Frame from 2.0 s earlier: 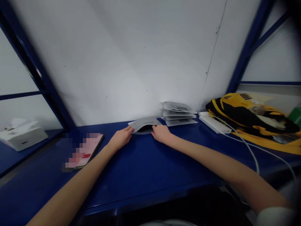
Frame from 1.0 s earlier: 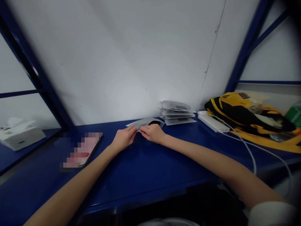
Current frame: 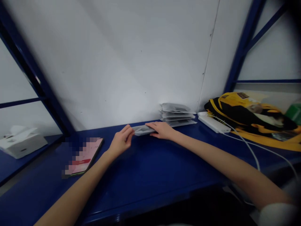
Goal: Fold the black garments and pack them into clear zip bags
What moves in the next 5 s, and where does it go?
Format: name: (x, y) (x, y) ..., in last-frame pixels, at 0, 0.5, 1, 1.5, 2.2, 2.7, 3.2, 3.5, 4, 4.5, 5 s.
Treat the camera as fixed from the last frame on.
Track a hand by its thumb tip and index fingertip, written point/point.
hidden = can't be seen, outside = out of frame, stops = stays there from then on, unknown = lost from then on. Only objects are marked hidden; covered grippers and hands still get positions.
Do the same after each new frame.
clear zip bag: (143, 129) (156, 103) (174, 107) (176, 105) (176, 105) (176, 105) (175, 105) (163, 108) (141, 130) (138, 129) (129, 133)
left hand: (133, 133)/(134, 136) (141, 140)/(136, 130) (142, 142)/(138, 136) (141, 142)/(138, 136) (141, 142)/(138, 136) (141, 142)/(137, 136) (141, 142)/(138, 136) (140, 139)/(133, 128) (137, 139)/(142, 132) (131, 134)/(133, 131) (142, 139)/(143, 138)
right hand: (152, 134)/(146, 125) (172, 111)/(161, 101) (180, 113)/(175, 105) (152, 130)/(148, 121) (145, 142)/(143, 135) (160, 117)/(157, 107) (184, 111)/(181, 105) (171, 113)/(165, 107) (151, 136)/(147, 132) (152, 130)/(152, 131) (147, 137)/(146, 138)

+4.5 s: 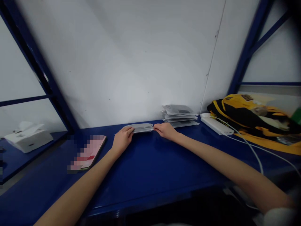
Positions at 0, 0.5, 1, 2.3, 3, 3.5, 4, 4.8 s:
clear zip bag: (141, 128) (132, 131) (144, 126) (148, 126) (143, 125) (142, 124) (145, 125) (145, 125)
black garment: hidden hidden hidden (149, 130) (151, 129) (156, 134) (158, 151) (160, 149)
left hand: (134, 132)/(136, 130) (145, 138)/(145, 137) (133, 130)/(133, 130) (140, 136)/(139, 135) (137, 133)/(138, 134) (133, 134)/(134, 133) (139, 140)/(137, 133) (163, 169)/(165, 147)
right hand: (155, 129)/(154, 130) (149, 136)/(149, 137) (159, 123)/(157, 124) (153, 134)/(148, 127) (156, 133)/(149, 129) (160, 135)/(151, 130) (156, 135)/(152, 131) (161, 118)/(160, 121)

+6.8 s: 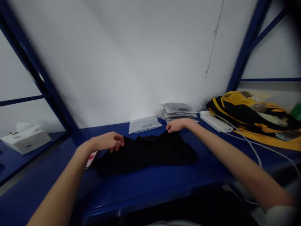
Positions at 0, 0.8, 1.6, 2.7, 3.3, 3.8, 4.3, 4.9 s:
black garment: (147, 152) (150, 151) (148, 152) (150, 164) (150, 164) (153, 164) stops
left hand: (120, 145)/(124, 148) (142, 144)/(140, 135) (130, 155)/(128, 154) (127, 182)/(127, 189) (141, 174)/(134, 185) (144, 164)/(144, 143) unknown
right hand: (171, 132)/(170, 135) (157, 135)/(159, 135) (178, 150)/(177, 143) (184, 178)/(178, 186) (171, 163)/(169, 166) (182, 115)/(185, 107) (183, 115)/(184, 108) (182, 109)/(179, 106)

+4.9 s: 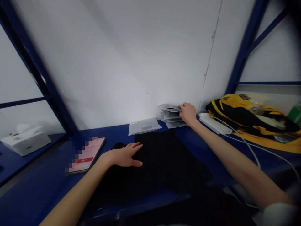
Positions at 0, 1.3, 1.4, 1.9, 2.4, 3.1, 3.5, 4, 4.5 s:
clear zip bag: (171, 108) (148, 123) (149, 123) (142, 124) (151, 122) (148, 123) (148, 124) (146, 124) (145, 124)
left hand: (142, 166)/(143, 145) (144, 139)/(143, 132) (146, 134)/(145, 128) (159, 123)/(157, 123) (140, 125)/(139, 125) (131, 132)/(136, 130) (133, 131)/(139, 126) (137, 126)/(139, 121) (134, 128)/(137, 124)
right hand: (181, 111)/(179, 108) (161, 124)/(161, 124) (161, 124)/(161, 124) (161, 122)/(161, 123) (163, 118)/(162, 119) (163, 121)/(163, 121) (162, 122)/(161, 121) (149, 128)/(142, 124) (145, 127)/(142, 127)

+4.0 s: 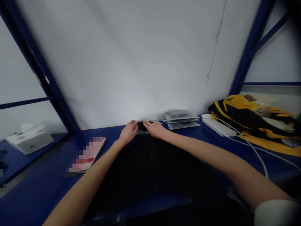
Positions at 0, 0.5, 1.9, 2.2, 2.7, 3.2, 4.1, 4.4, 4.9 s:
black garment: (143, 126) (141, 128) (177, 136) (169, 130) (183, 141) (171, 141) (152, 153) (153, 157) (155, 156)
left hand: (138, 126)/(140, 122) (135, 129)/(138, 125) (143, 135)/(143, 134) (139, 133)/(140, 128) (141, 133)/(144, 132) (135, 126)/(135, 128) (115, 146)/(121, 147) (126, 146)/(130, 143) (143, 138)/(141, 140)
right hand: (150, 129)/(143, 125) (146, 128)/(144, 128) (176, 126)/(175, 126) (179, 132)/(177, 129) (189, 137)/(182, 140) (167, 140)/(163, 137) (172, 135)/(171, 136) (171, 131)/(172, 133) (174, 132)/(175, 133)

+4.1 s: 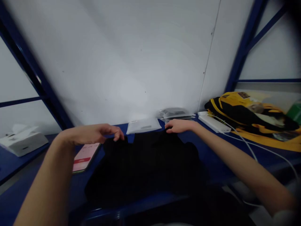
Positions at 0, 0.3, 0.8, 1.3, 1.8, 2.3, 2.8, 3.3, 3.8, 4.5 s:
black garment: (148, 151) (150, 155) (152, 154) (152, 155) (152, 159) (150, 165) stops
left hand: (110, 145)/(116, 145) (122, 144)/(126, 142) (139, 137)/(138, 138) (141, 135)/(137, 136) (127, 168)/(131, 155) (110, 195)/(119, 176) (121, 155)/(120, 148) (125, 143)/(122, 146) (129, 145)/(128, 138) (121, 151)/(116, 148)
right hand: (169, 132)/(168, 134) (167, 129)/(169, 131) (170, 129)/(172, 130) (172, 132)/(169, 129) (184, 152)/(181, 146) (200, 202)/(190, 190) (201, 187)/(195, 182) (189, 181)/(181, 167) (189, 185)/(178, 166) (192, 191)/(178, 165)

